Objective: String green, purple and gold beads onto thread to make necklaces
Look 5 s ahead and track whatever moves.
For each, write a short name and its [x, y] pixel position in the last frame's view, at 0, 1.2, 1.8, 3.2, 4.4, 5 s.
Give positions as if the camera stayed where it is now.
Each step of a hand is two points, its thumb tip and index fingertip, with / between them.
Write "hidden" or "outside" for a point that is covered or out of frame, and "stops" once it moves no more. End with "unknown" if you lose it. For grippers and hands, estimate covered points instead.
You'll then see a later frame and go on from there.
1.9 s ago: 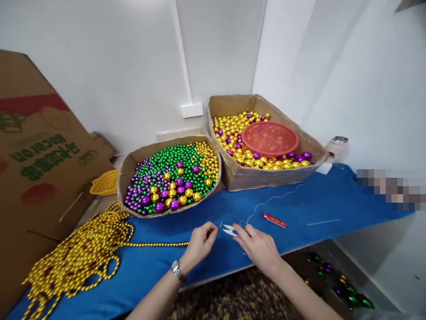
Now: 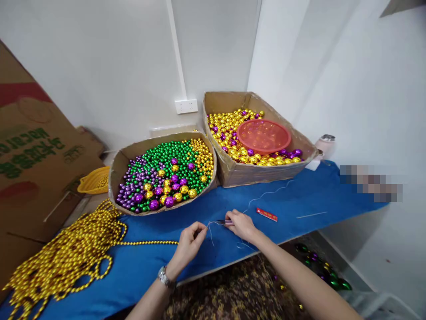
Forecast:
pink thread snips: [226, 222] [287, 218] stops
long gold bead strand: [70, 251] [96, 241] [69, 253] [59, 260] stops
long white thread: [261, 196] [261, 196] [261, 196] [219, 205] [211, 210] [211, 208]
left hand: [207, 229]/[207, 234] [211, 229]/[210, 234] [206, 224]/[207, 230] [185, 224]/[188, 227] [183, 226]/[186, 231] [184, 226]/[186, 231]
right hand: [224, 223]/[226, 219] [261, 264]/[266, 266] [243, 262]/[241, 269] [194, 222]/[191, 229] [191, 230]/[189, 230] [189, 228]/[185, 224]

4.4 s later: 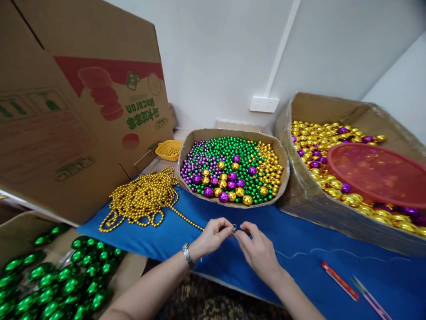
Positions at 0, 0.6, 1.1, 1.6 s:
right hand: [240, 235]/[236, 233] [241, 233]/[236, 226] [241, 231]/[236, 229] [248, 223]/[245, 228]

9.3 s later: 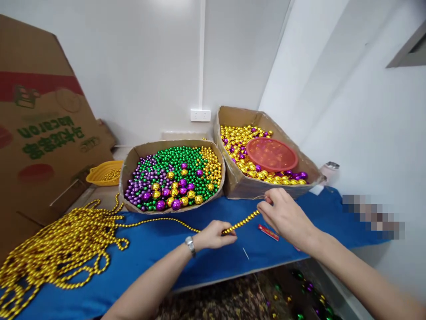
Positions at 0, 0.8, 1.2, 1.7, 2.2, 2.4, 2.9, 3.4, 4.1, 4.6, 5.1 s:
pink thread snips: [289, 239] [289, 239] [289, 239] [289, 239] [289, 239] [289, 239] [289, 239] [289, 239] [229, 230] [246, 217] [252, 233]
long gold bead strand: [60, 249] [88, 240] [84, 242] [82, 241] [82, 241] [81, 241] [84, 238] [107, 225] [78, 241] [76, 239] [194, 233]
short gold bead strand: hidden hidden hidden hidden hidden hidden [223, 219] [286, 205] [291, 207] stops
long white thread: [302, 223] [299, 221] [299, 221] [304, 223] [304, 223] [302, 223] [274, 236] [216, 223] [205, 229] [226, 223] [235, 221]
left hand: [236, 239]/[234, 236] [168, 276]/[175, 275] [166, 277]/[167, 279] [161, 278]/[164, 279] [160, 271]/[164, 273] [167, 247]/[169, 248] [174, 238]/[167, 246] [167, 233]/[159, 239] [170, 232]/[163, 240] [167, 223]/[165, 225] [212, 225]/[214, 222]
right hand: [262, 206]/[264, 212] [251, 246]/[254, 253] [251, 248]/[253, 254] [249, 251]/[253, 256] [249, 245]/[252, 248] [250, 224]/[251, 227] [198, 238]/[199, 235] [287, 216]/[287, 211] [232, 232]/[229, 225] [242, 219]/[242, 215] [255, 234]/[254, 231]

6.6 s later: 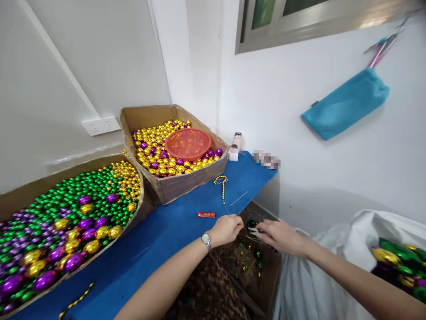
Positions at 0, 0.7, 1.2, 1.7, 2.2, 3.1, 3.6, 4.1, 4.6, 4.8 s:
pink thread snips: [256, 232] [244, 216] [221, 210] [228, 215] stops
short gold bead strand: [222, 185] [222, 183] [192, 196] [157, 213] stops
long beading needle: [239, 197] [239, 197] [239, 197] hidden hidden [169, 258] [167, 258] [167, 258] [166, 265] [164, 268]
long white thread: [228, 212] [223, 200] [142, 213] [164, 228] [163, 234] stops
left hand: [240, 225]/[242, 229] [218, 201]/[220, 205] [96, 200]/[95, 202] [149, 242]/[154, 244] [152, 252]/[158, 255] [153, 257]/[160, 257] [155, 259]/[161, 259] [155, 260]/[161, 259] [157, 256]/[163, 256] [154, 254]/[156, 261]
right hand: [258, 232]/[257, 231] [247, 219]/[243, 214] [223, 212]/[223, 206] [242, 202]/[237, 203] [240, 202]/[236, 204] [174, 267]/[165, 267] [171, 269]/[163, 268] [171, 269]/[164, 268] [168, 270]/[162, 274] [164, 272]/[159, 272]

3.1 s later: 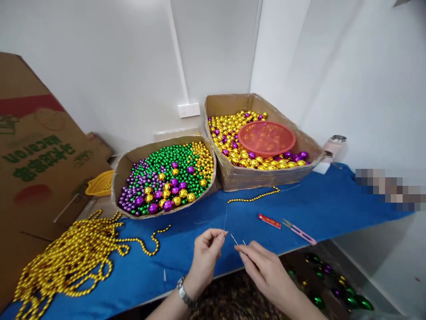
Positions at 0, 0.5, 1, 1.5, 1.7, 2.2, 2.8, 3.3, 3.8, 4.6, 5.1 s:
long beading needle: [236, 242] [234, 241] [234, 241] [231, 246] [230, 249] [247, 206] [246, 150] [246, 48] [231, 176] [208, 206] [201, 216]
long white thread: [226, 218] [225, 219] [226, 218] [226, 218] [227, 218] [230, 217] [242, 207] [242, 185] [222, 217] [229, 221] [226, 217]
green bead: hidden hidden hidden hidden hidden hidden hidden hidden hidden [193, 188] [190, 200]
left hand: [224, 233]/[226, 235] [224, 236]/[227, 238] [225, 236]/[227, 238] [227, 234]/[230, 237] [226, 231]/[225, 238] [215, 222]/[217, 226] [224, 235]/[221, 234] [174, 198]/[176, 197] [184, 188]/[185, 190] [191, 187]/[194, 185] [187, 199]/[189, 198]
right hand: [243, 254]/[232, 248] [240, 254]/[230, 248] [239, 254]/[230, 248] [235, 252]/[227, 251] [234, 252]/[226, 248] [252, 204]/[246, 207] [255, 163]/[255, 166] [255, 105]/[244, 105] [242, 186]/[236, 182] [230, 221]/[222, 217] [227, 230]/[219, 225]

